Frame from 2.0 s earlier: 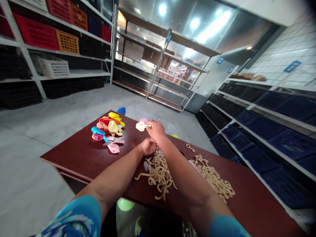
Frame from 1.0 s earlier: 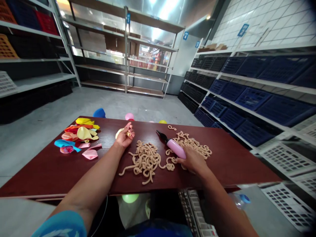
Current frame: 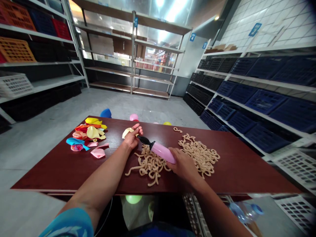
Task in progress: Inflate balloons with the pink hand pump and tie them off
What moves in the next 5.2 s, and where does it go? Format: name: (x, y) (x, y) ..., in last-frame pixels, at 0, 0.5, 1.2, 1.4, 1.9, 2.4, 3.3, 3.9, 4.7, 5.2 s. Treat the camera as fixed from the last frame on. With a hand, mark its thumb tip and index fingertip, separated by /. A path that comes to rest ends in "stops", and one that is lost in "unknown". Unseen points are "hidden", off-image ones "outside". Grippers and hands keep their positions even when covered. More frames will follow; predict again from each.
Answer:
pale yellow balloon: (127, 132) (124, 130) (119, 128) (120, 121) (93, 69) (122, 100) (123, 100) (112, 77) (93, 53) (118, 90)
pink hand pump: (160, 150) (151, 142) (153, 135) (155, 133) (160, 133) (160, 133) (162, 133) (165, 133) (165, 135) (162, 134)
left hand: (139, 129)/(138, 124) (133, 126)/(133, 124) (122, 114)/(131, 123) (127, 107)/(131, 118) (117, 78)/(117, 89) (143, 102)/(142, 112) (144, 102)/(144, 113) (139, 87)/(138, 99) (130, 70)/(128, 84) (146, 99)/(145, 109)
right hand: (169, 162)/(168, 149) (159, 152)/(160, 142) (155, 143)/(159, 136) stops

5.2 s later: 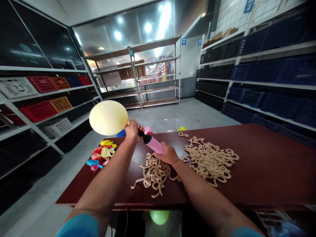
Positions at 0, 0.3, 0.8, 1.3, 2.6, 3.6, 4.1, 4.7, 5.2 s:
pale yellow balloon: (109, 118) (71, 98) (111, 121) (75, 100) (109, 119) (107, 113) (84, 107) (76, 96) (102, 116)
left hand: (134, 117)/(135, 125) (112, 100)/(111, 110) (136, 120)/(136, 128) (114, 101)/(113, 111) (137, 118)/(138, 127) (135, 115)/(135, 124) (121, 107)/(122, 117) (118, 104)/(118, 114) (132, 117)/(134, 126)

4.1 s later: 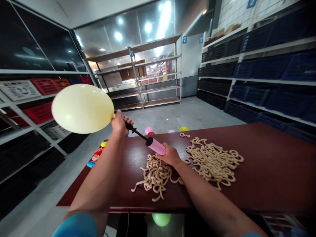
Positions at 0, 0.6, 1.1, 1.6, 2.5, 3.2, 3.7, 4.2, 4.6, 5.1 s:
pale yellow balloon: (82, 109) (73, 98) (101, 117) (58, 103) (66, 97) (105, 116) (70, 110) (91, 104) (75, 122) (97, 147)
pink hand pump: (156, 145) (155, 145) (156, 145) (154, 145) (151, 144) (150, 145) (153, 144) (149, 146) (150, 147) (147, 148)
left hand: (120, 108)/(121, 118) (117, 105)/(117, 116) (132, 118)/(134, 127) (111, 104)/(111, 115) (113, 103)/(115, 114) (135, 118)/(136, 127) (119, 107)/(122, 117) (127, 112)/(128, 122) (122, 114)/(125, 124) (130, 131)/(134, 138)
right hand: (158, 154)/(161, 148) (158, 153)/(161, 145) (158, 154)/(162, 148) (158, 153)/(160, 146) (158, 153)/(160, 146) (158, 154)/(161, 147) (158, 154)/(162, 148) (158, 153)/(161, 147) (159, 154)/(162, 148) (154, 154)/(156, 138)

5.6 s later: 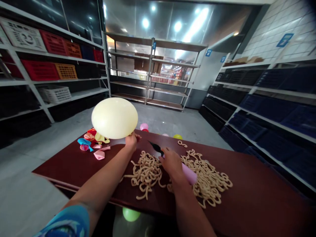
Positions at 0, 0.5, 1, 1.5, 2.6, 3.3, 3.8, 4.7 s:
pale yellow balloon: (115, 118) (137, 122) (156, 127) (165, 127) (152, 127) (147, 126) (148, 125) (154, 125)
pink hand pump: (184, 170) (167, 165) stops
short beige rope piece: hidden hidden hidden hidden (162, 136) (165, 139) (148, 147) (142, 136)
left hand: (136, 131)/(137, 136) (140, 139)/(140, 138) (146, 145)/(146, 144) (150, 144)/(147, 146) (141, 135)/(143, 139) (149, 143)/(149, 149) (146, 138)/(147, 144) (146, 140)/(145, 144)
right hand: (161, 156)/(161, 151) (150, 152)/(151, 146) (143, 144)/(143, 140) (151, 139)/(148, 140) (165, 136)/(164, 134) (170, 137)/(169, 136) (150, 149)/(148, 148) (140, 129)/(138, 127)

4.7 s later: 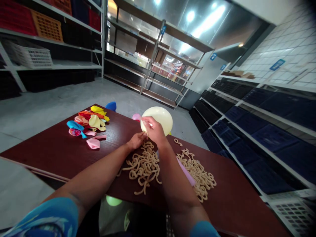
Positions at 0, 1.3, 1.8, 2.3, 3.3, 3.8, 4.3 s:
pale yellow balloon: (159, 120) (163, 122) (143, 117) (159, 117) (152, 119) (151, 120) (147, 116)
short beige rope piece: (146, 130) (151, 148) (150, 139) (148, 142) (147, 137) stops
left hand: (148, 135)/(147, 139) (152, 142)/(149, 145) (150, 139)/(148, 140) (149, 136)/(143, 139) (146, 137)/(147, 141) (148, 137)/(147, 143) (149, 135)/(147, 140)
right hand: (148, 123)/(145, 120) (152, 137)/(152, 133) (149, 137)/(149, 137) unknown

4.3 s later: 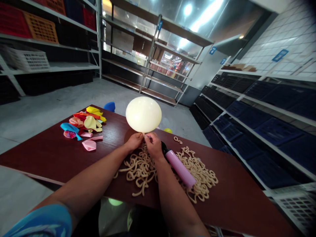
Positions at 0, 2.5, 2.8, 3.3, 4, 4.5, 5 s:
pale yellow balloon: (144, 115) (144, 108) (143, 118) hidden hidden hidden hidden
pink hand pump: (179, 167) (179, 167) (179, 167) (179, 167) (179, 167) (172, 155) (154, 156)
light pink balloon: (89, 145) (89, 145) (96, 142) (107, 138) (136, 136) (127, 124) (121, 125)
short beige rope piece: (144, 135) (144, 116) hidden hidden hidden hidden hidden
left hand: (147, 134)/(145, 139) (144, 126)/(140, 125) (116, 134)/(117, 133) (111, 138)/(108, 137) (127, 128)/(134, 140) (135, 124)/(136, 122) (129, 124)/(130, 121)
right hand: (147, 136)/(146, 137) (150, 137)/(150, 135) (149, 137)/(149, 135) (143, 136)/(141, 133) (138, 131)/(138, 132) (165, 155)/(170, 149) (157, 166)/(160, 155)

